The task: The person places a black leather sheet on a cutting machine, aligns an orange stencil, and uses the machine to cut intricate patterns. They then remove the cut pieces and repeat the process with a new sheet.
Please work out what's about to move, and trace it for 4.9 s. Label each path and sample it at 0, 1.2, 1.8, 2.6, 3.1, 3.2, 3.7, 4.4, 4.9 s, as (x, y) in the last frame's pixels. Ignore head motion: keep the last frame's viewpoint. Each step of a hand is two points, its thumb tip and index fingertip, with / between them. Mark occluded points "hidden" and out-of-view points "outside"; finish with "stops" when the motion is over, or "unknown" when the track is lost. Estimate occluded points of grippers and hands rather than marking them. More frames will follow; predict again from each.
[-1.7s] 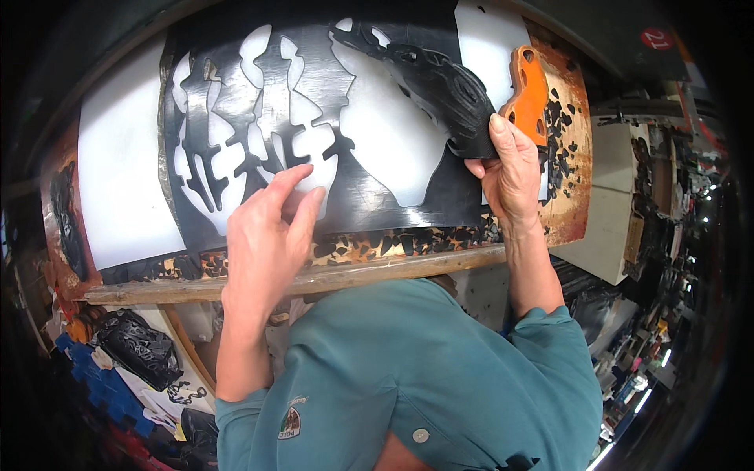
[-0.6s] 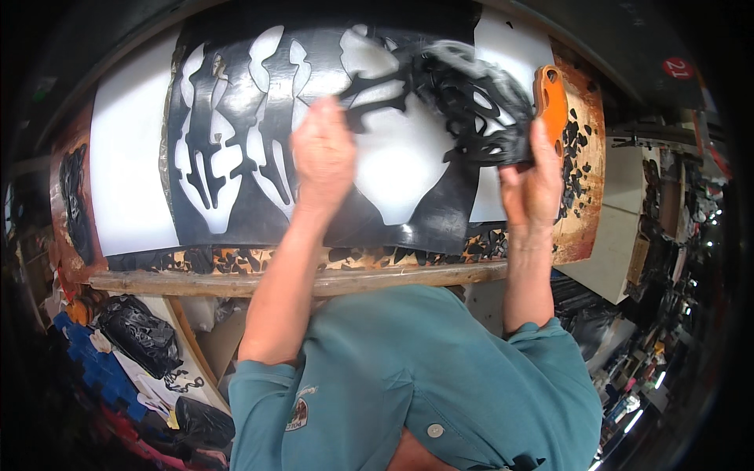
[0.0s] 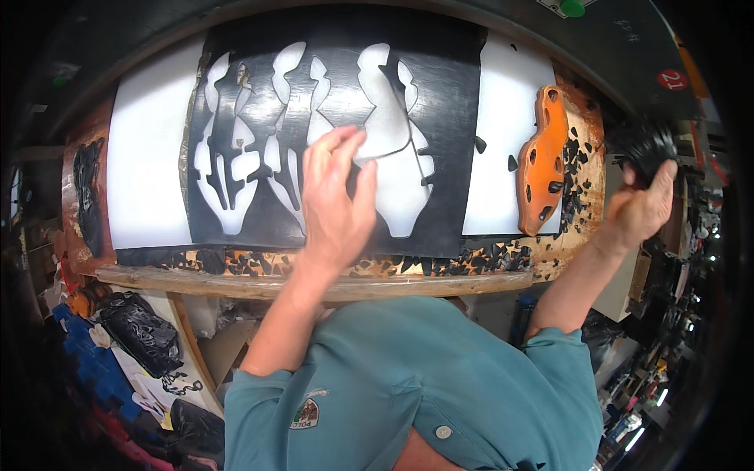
orange cutting die stencil: (541, 162) (541, 162) (541, 162) (541, 162) (547, 159) (549, 153) (552, 158) (565, 148) (540, 158)
bunch of black leather cut-outs: (646, 147) (287, 220) (296, 208) (299, 220) (294, 235) (292, 231) (138, 202) (90, 187) (88, 192)
left hand: (365, 161)/(360, 128) (263, 254)/(282, 240) (287, 270)/(293, 253) (292, 281)/(294, 263) (279, 276)/(290, 262) (279, 279)/(290, 263) (138, 194)/(161, 169) (94, 221)/(95, 220) (149, 186)/(154, 171)
right hand: (668, 168)/(656, 150) (446, 137)/(461, 104) (427, 184)/(421, 171) (394, 122)/(385, 130) (561, 133)/(572, 127) (535, 147)/(556, 131) (574, 158)/(575, 165) (545, 171)/(569, 160) (543, 179)/(556, 166)

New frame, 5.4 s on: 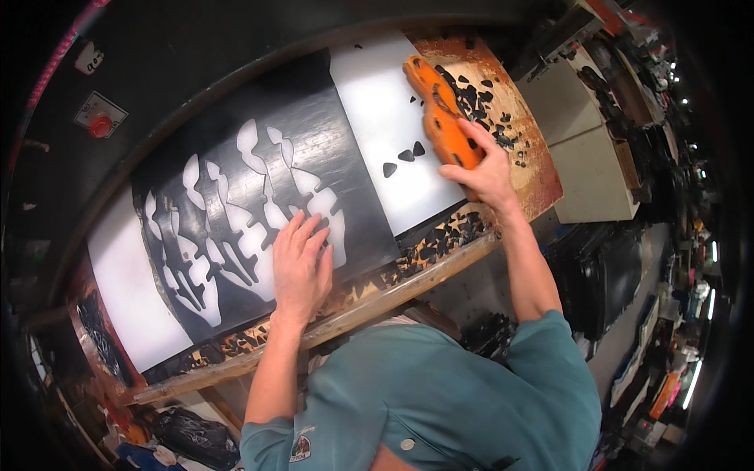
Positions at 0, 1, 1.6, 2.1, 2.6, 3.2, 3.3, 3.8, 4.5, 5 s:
orange cutting die stencil: (445, 120) (404, 129) (414, 144) (408, 134) (410, 140) (427, 131) (462, 129) (436, 126) (359, 158) (361, 163)
right hand: (442, 171)/(461, 120) (400, 194)/(426, 144) (467, 144)/(465, 139) (407, 194)/(409, 181) (430, 179)/(447, 150) (435, 175)/(440, 123) (475, 162)/(468, 113) (496, 130)/(422, 117) (376, 181)/(385, 153) (401, 139)/(392, 122)

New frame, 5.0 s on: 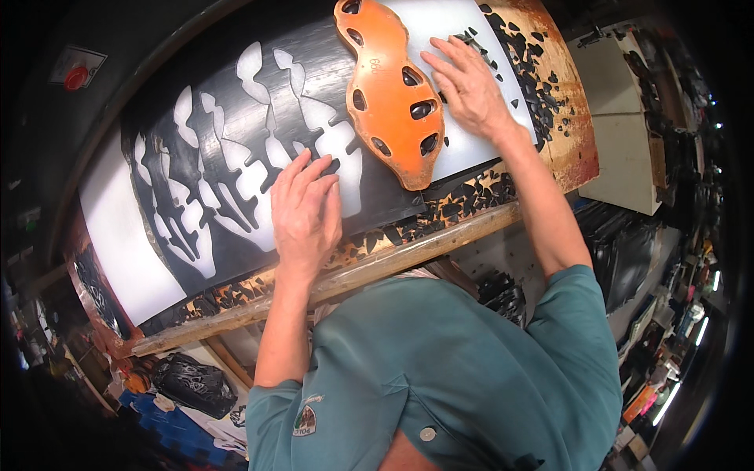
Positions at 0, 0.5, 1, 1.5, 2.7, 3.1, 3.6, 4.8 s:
orange cutting die stencil: (390, 94) (390, 94) (381, 93) (371, 90) (323, 96) (323, 96) (323, 96) (359, 75)
left hand: (330, 187)/(331, 178) (331, 195)/(332, 185) (329, 205)/(333, 189) (333, 200)/(335, 185) (344, 186)/(343, 177) (348, 187)/(344, 181) (347, 187)/(343, 180) (341, 189)/(338, 179)
right hand: (435, 76)/(426, 56) (412, 149)/(434, 94) (405, 168)/(394, 149) (401, 165)/(396, 151) (416, 127)/(414, 121) (411, 130)/(405, 118) (385, 112)/(384, 96) (372, 156)/(406, 74)

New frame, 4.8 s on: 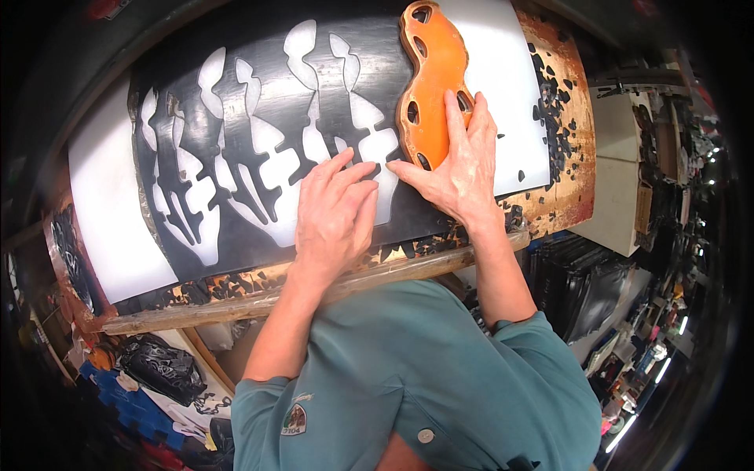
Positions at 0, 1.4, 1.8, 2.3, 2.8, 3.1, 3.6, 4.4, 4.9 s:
orange cutting die stencil: (434, 92) (406, 74) (391, 102) (391, 104) (382, 88) (383, 77) (431, 108) (377, 112) (377, 109)
black leather sheet: (280, 135) (280, 135) (280, 135) (280, 135) (280, 135) (282, 127) (320, 138) (304, 150) (304, 150)
left hand: (368, 194)/(371, 184) (335, 190)/(330, 163) (342, 188)/(345, 166) (347, 188)/(350, 169) (354, 187)/(353, 163) (353, 241)/(365, 180) (408, 296)/(418, 259) (270, 297)/(254, 275) (190, 265)/(195, 249)
right hand: (401, 166)/(454, 96) (380, 159)/(421, 93) (447, 133)/(447, 109) (475, 120)/(475, 104) (377, 173)/(416, 97) (384, 162)/(411, 89) (440, 161)/(446, 91) (378, 186)/(398, 116) (376, 181)/(398, 109)

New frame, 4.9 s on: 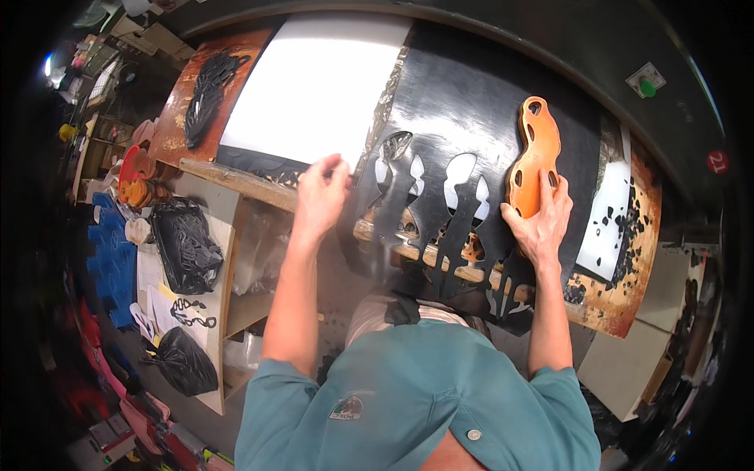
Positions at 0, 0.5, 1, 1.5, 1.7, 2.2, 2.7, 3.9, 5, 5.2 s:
orange cutting die stencil: (534, 162) (536, 159) (536, 159) (529, 162) (528, 161) (511, 150) (428, 87) (426, 105) hidden hidden
black leather sheet: (471, 159) (479, 163) (476, 147) (476, 147) (476, 147) (476, 147) (476, 147) (466, 159) (450, 212) (449, 216)
crumpled dark plastic strip: (384, 106) (395, 99) (390, 118) (323, 86) (333, 92) stops
sliding wooden tray with white cutting board: (418, 147) (418, 147) (418, 147) (418, 147) (418, 147) (418, 147) (418, 147) (411, 161) (427, 200) (422, 203)
left hand: (349, 164)/(351, 161) (422, 147)/(399, 136) (370, 147)/(369, 155) (269, 104)/(265, 107) (291, 98)/(276, 89) (396, 130)/(395, 102) (392, 143)/(392, 114) (377, 209)/(381, 202) (395, 211)/(387, 210) (400, 212)/(391, 211)
right hand: (507, 210)/(543, 171) (509, 208)/(544, 171) (519, 204)/(546, 166) (505, 214)/(537, 173) (505, 216)/(537, 175) (488, 204)/(521, 161) (409, 143)/(436, 97) (426, 182)/(461, 129) (523, 241)/(526, 248) (511, 246)/(517, 247)

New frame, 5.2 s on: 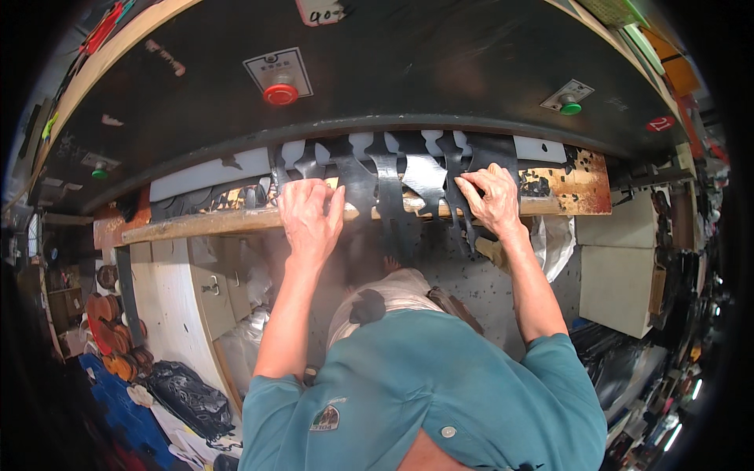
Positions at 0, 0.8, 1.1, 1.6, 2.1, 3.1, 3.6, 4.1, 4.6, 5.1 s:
orange cutting die stencil: hidden (331, 93) (332, 67) (352, 56) (373, 50) (379, 65) (383, 76) (383, 86) (385, 123) hidden
black leather sheet: (389, 177) (374, 117) (354, 63) (354, 63) (354, 63) (354, 63) (354, 63) (387, 115) (404, 157) (404, 174)
sliding wooden tray with white cutting board: (359, 188) (328, 156) (338, 146) (338, 146) (338, 146) (338, 146) (338, 146) (358, 166) (368, 178) (367, 181)
left hand: (340, 192)/(331, 194) (351, 196)/(343, 199) (304, 96)/(304, 82) (316, 107)/(309, 89) (337, 129)/(335, 101) (341, 103)/(333, 71) (323, 108)/(321, 93) (361, 193)/(353, 194) (347, 180)/(336, 187) (343, 171)/(333, 182)
right hand: (461, 181)/(467, 179) (442, 129)/(447, 114) (330, 122)/(351, 74) (365, 78)/(371, 64) (400, 64)/(386, 59) (375, 114)/(382, 72) (408, 149)/(417, 84) (393, 148)/(414, 88) (559, 85)/(559, 90) (485, 172)/(491, 175)

